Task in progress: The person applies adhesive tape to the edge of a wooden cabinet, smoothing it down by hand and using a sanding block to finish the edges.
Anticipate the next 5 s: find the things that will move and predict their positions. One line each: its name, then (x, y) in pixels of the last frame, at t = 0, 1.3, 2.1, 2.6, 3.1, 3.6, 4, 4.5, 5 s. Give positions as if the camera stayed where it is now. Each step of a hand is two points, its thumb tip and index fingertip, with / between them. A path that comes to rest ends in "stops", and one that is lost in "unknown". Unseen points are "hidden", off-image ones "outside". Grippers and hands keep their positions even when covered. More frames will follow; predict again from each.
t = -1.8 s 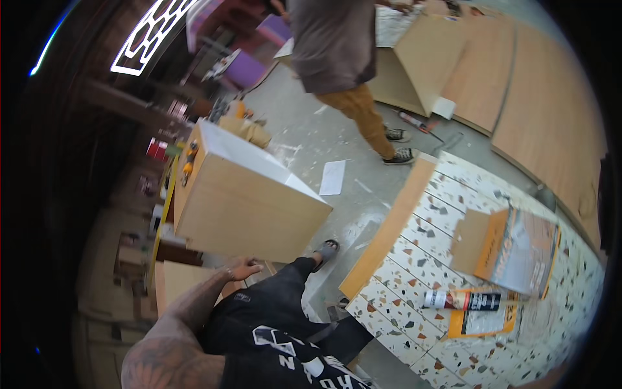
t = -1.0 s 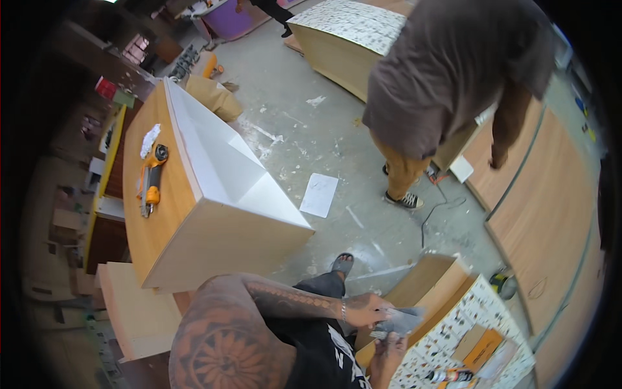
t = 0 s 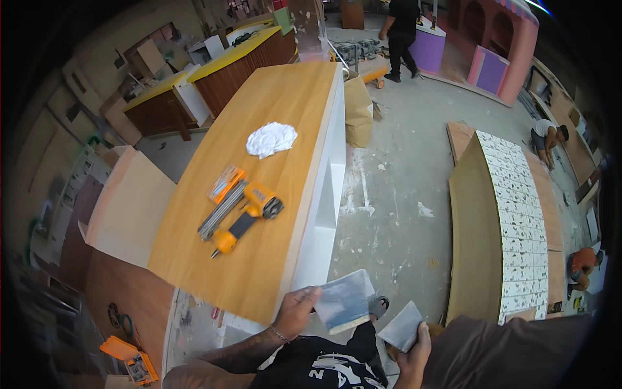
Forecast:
metal scraper blade: (345, 301) (259, 120) (271, 136) stops
metal scraper blade: (402, 327) (404, 123) (370, 66) (335, 70) stops
roll of masking tape: hidden (343, 71) (343, 71) (343, 71) (344, 59) (343, 54) (343, 53) (343, 50) (341, 42)
left hand: (318, 287)/(329, 289) (273, 114)/(270, 118) (373, 69)/(357, 64) (335, 68)/(328, 72) (338, 69)/(331, 73) (337, 67)/(335, 71) stops
right hand: (428, 319)/(420, 314) (410, 115)/(408, 119) (365, 61)/(361, 64) (350, 78)/(343, 77) (348, 67)/(343, 66) (346, 61)/(343, 61) (346, 61)/(343, 60) (347, 58)/(342, 58) (343, 51)/(338, 51)

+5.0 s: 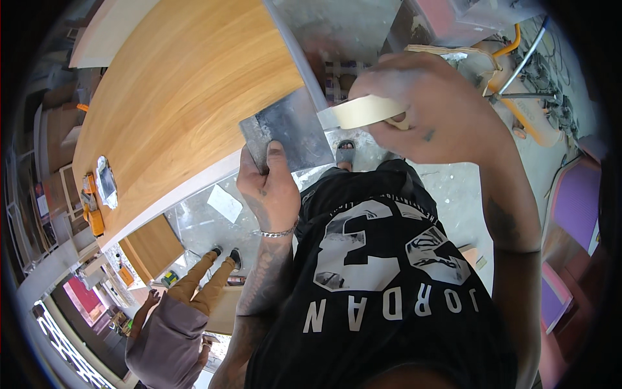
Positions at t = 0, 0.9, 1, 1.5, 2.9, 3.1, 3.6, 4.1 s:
metal scraper blade: (287, 133) (287, 122) (286, 118) (280, 108) (193, 142) (182, 165) (215, 175) (204, 160)
roll of masking tape: (387, 109) (372, 178) (394, 187) (402, 195) (430, 106) (419, 75) (443, 66) hidden
left hand: (272, 140)/(273, 138) (273, 128)/(271, 125) (269, 125)/(269, 123) (263, 117)/(265, 114) (174, 164)/(190, 153) (164, 175)/(176, 169) (201, 179)/(205, 181) (200, 170)/(196, 178)
right hand: (382, 117)/(365, 95) (375, 205)/(370, 186) (390, 210)/(384, 190) (391, 186)/(398, 160) (433, 107)/(436, 93) (430, 73)/(432, 65) (447, 61)/(446, 48) (380, 43)/(392, 16)

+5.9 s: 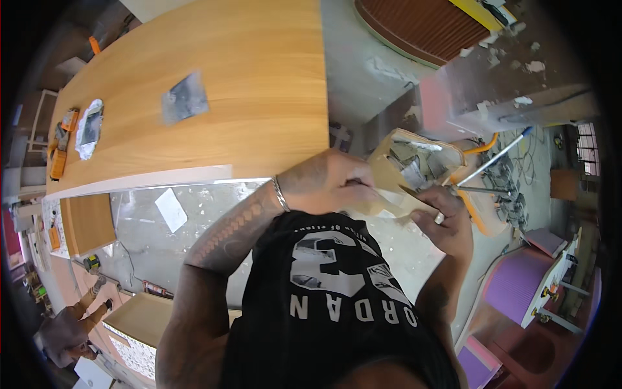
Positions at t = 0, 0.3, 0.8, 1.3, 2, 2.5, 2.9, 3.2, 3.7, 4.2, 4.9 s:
metal scraper blade: (185, 98) (185, 98) (185, 98) (188, 97) (272, 126) (289, 117) (277, 114) (218, 109) (430, 99) (432, 176) (262, 97)
roll of masking tape: (420, 203) (385, 161) (356, 140) (353, 140) (348, 136) (372, 175) (389, 205) (381, 247) (378, 247) (391, 263) (413, 211)
left hand: (371, 205)/(373, 188) (298, 151)/(291, 140) (262, 121)/(288, 107) (194, 108)/(162, 78) (263, 104)/(267, 100) (288, 104)/(274, 101) (263, 95)/(260, 97) (205, 86)/(211, 86) (412, 35)/(426, 48) (427, 157)/(427, 161) (246, 95)/(241, 82)
right hand: (412, 213)/(418, 204) (372, 162)/(379, 142) (343, 125)/(352, 122) (339, 123)/(346, 120) (340, 122)/(344, 120) (305, 156)/(314, 150) (395, 216)/(397, 213) (388, 237)/(389, 237) (386, 240)/(386, 240) (400, 254)/(399, 254) (416, 212)/(416, 206)

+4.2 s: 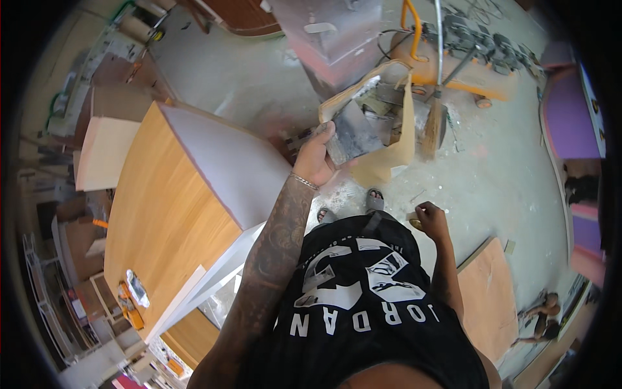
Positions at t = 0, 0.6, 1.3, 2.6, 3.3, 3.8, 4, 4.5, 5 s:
metal scraper blade: (350, 133) (177, 221) (165, 255) stops
roll of masking tape: (416, 221) (389, 164) (292, 227) (288, 289) (267, 269) (267, 268) (267, 269) (267, 267) (271, 270)
left hand: (331, 122)/(342, 120) (172, 225)/(166, 218) (245, 241)/(244, 234) (143, 101)/(145, 101) (157, 85)/(158, 89) (161, 87)/(160, 88) stops
right hand: (417, 206)/(419, 206) (391, 163)/(388, 156) (300, 237)/(282, 216) (286, 309)/(291, 282) (263, 291)/(269, 265) (265, 290)/(271, 263) (264, 291)/(270, 263) (264, 290)/(270, 261) (267, 294)/(273, 265)

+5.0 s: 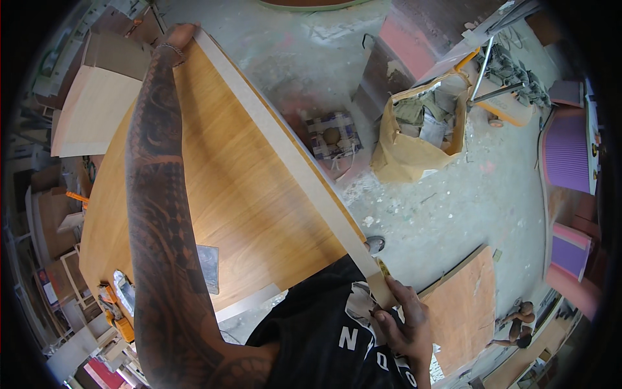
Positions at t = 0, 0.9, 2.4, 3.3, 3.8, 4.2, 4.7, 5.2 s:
roll of masking tape: (382, 284) (378, 277) (382, 274) stops
left hand: (198, 20)/(190, 27) (200, 27)/(199, 26) (211, 37)/(200, 22) (215, 68)/(220, 45) (227, 89)/(236, 61) (230, 94)/(240, 67) (244, 116)/(257, 87) (259, 140)/(274, 110)
right hand: (376, 312)/(387, 278) (373, 303)/(383, 267) (377, 300)/(387, 263) (379, 293)/(389, 259) stops

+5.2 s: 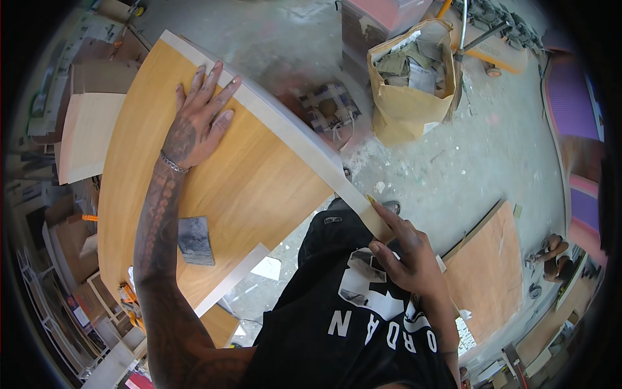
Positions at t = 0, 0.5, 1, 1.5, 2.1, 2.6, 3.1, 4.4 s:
metal scraper blade: (195, 240) (195, 240) (195, 240) (195, 240) (195, 240) (195, 240) (195, 240) (296, 177)
right hand: (374, 246)/(379, 204) (371, 249)/(377, 206) (370, 249)/(377, 204) (372, 248)/(377, 204) (377, 240)/(379, 204) (377, 231)/(371, 196) (377, 226)/(372, 188) (374, 234)/(371, 197)

